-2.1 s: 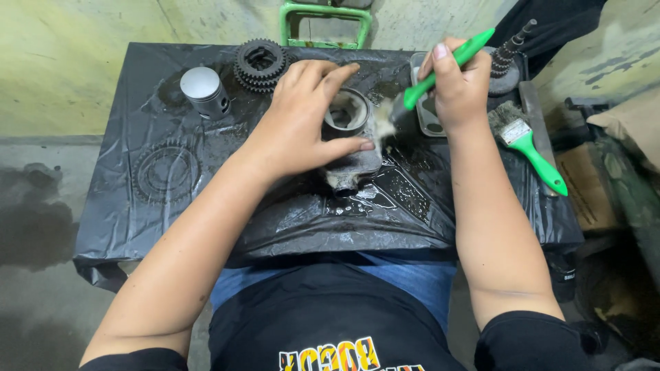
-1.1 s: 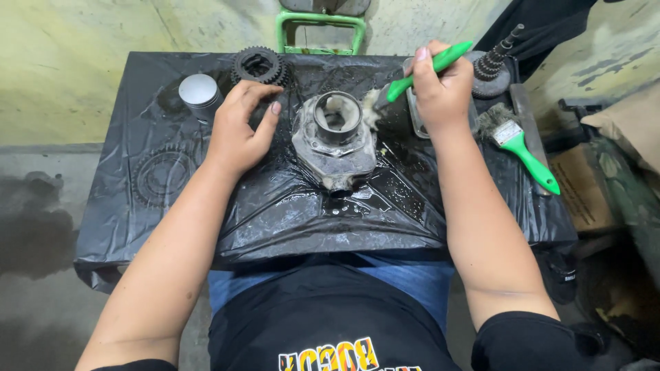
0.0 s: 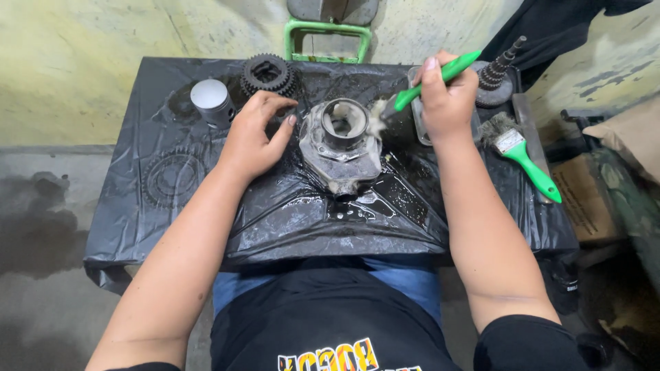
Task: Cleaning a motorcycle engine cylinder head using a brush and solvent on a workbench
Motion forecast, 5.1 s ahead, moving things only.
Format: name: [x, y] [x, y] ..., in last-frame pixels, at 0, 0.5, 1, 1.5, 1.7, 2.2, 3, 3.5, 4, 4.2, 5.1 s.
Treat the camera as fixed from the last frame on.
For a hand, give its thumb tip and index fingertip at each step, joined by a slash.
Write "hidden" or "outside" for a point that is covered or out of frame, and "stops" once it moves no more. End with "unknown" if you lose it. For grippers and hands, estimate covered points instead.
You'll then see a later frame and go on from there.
green-handled paintbrush with pale soapy bristles: [419, 91] [417, 93] [419, 90] [413, 105] [415, 96] [423, 106] [412, 121] [415, 121] [342, 131] [309, 118] [301, 88]
left hand: [292, 119]/[295, 105] [295, 123]/[299, 108] [297, 123]/[302, 109] [297, 125]/[303, 111] [297, 126]/[304, 112] [298, 127]/[304, 113] [286, 124]/[302, 112] [286, 124]/[303, 114] [272, 114]/[292, 106] stops
right hand: [428, 62]/[417, 87] [424, 65]/[414, 89] [427, 60]/[416, 87] [419, 69]/[410, 96] [421, 66]/[413, 93] [440, 65]/[425, 96] [412, 88]/[410, 116] [417, 90]/[415, 116] [327, 107]/[336, 125] [290, 91]/[310, 109] [285, 53]/[313, 79]

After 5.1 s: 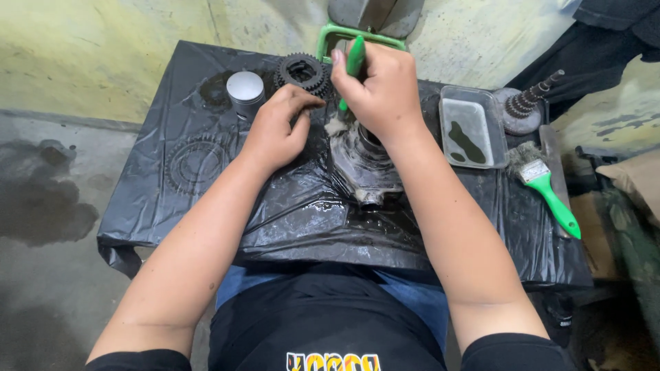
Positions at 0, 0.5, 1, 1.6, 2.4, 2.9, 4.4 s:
green-handled paintbrush with pale soapy bristles: [346, 91] [340, 106] [341, 90] [343, 89] [337, 115] [342, 94] [347, 76]
right hand: [336, 54]/[360, 84] [323, 71]/[352, 94] [326, 63]/[346, 86] [330, 62]/[351, 87] [324, 79]/[342, 101] [330, 69]/[354, 91] [336, 57]/[353, 65]

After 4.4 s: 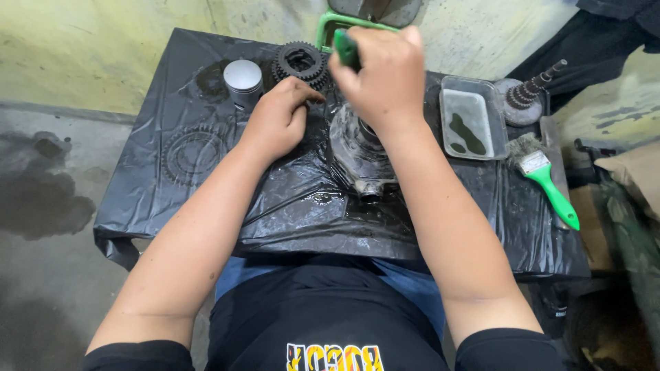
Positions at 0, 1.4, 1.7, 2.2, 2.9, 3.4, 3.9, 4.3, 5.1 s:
green-handled paintbrush with pale soapy bristles: [346, 67] [380, 57] [382, 63] [435, 69] [436, 70] [434, 62] [434, 71] stops
right hand: [336, 46]/[352, 56] [364, 35]/[379, 48] [384, 25]/[390, 58] [465, 26]/[449, 54] [456, 30]/[442, 59] [469, 25]/[443, 52] [466, 31]/[444, 57] [467, 33]/[449, 61] [456, 34]/[439, 63]

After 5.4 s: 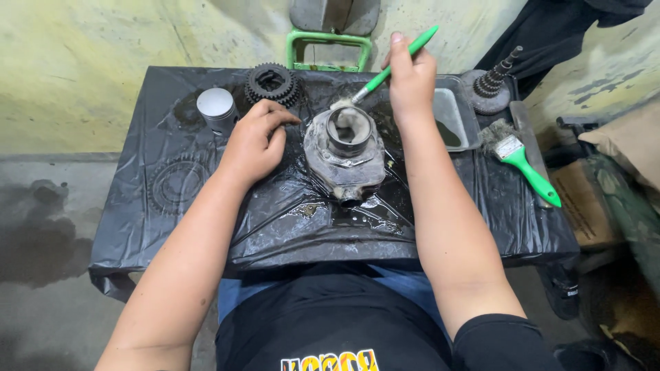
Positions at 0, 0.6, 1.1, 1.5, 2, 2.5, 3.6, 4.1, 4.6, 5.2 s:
green-handled paintbrush with pale soapy bristles: [382, 76] [377, 76] [378, 77] [384, 77] [391, 75] [412, 81] [397, 75] [386, 78] [387, 76] [392, 73]
right hand: [399, 36]/[387, 67] [388, 40]/[386, 72] [393, 41]/[380, 69] [401, 36]/[393, 64] [410, 37]/[400, 65] [433, 38]/[420, 69] [425, 33]/[407, 62] [409, 37]/[389, 67] [427, 33]/[401, 62] [425, 31]/[407, 62]

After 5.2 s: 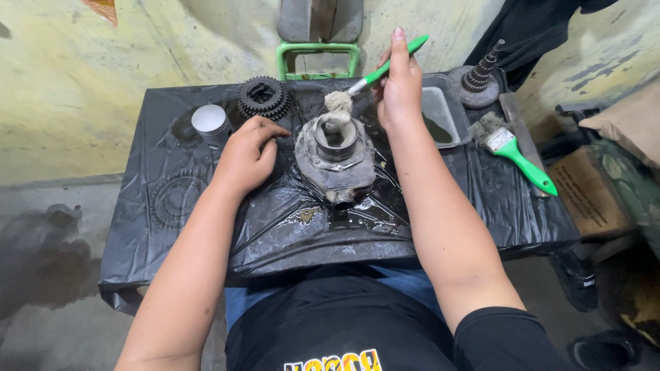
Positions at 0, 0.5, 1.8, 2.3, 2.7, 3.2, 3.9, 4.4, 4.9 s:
green-handled paintbrush with pale soapy bristles: [373, 75] [357, 83] [351, 89] [355, 82] [369, 74] [378, 73] [372, 60] [365, 85] [388, 76]
right hand: [401, 32]/[387, 63] [374, 40]/[363, 74] [369, 44]/[357, 76] [371, 37]/[363, 72] [392, 35]/[384, 63] [408, 31]/[394, 56] [409, 32]/[387, 54] [396, 36]/[377, 66] [427, 37]/[403, 67]

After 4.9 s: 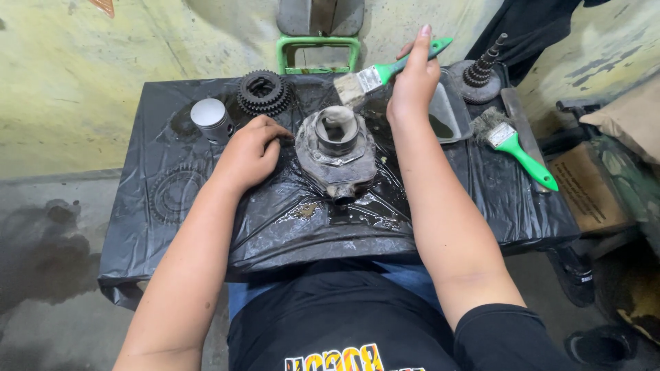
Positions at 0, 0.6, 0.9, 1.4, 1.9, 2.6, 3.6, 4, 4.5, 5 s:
green-handled paintbrush with pale soapy bristles: [390, 71] [367, 71] [367, 75] [377, 82] [385, 70] [377, 75] [354, 81] [364, 95] [375, 87] [387, 82]
right hand: [430, 32]/[405, 63] [402, 34]/[383, 56] [397, 34]/[384, 58] [397, 31]/[389, 59] [414, 29]/[402, 59] [401, 37]/[391, 49] [381, 53]/[368, 52] [379, 48]/[368, 59] [403, 36]/[394, 52] [415, 41]/[407, 53]

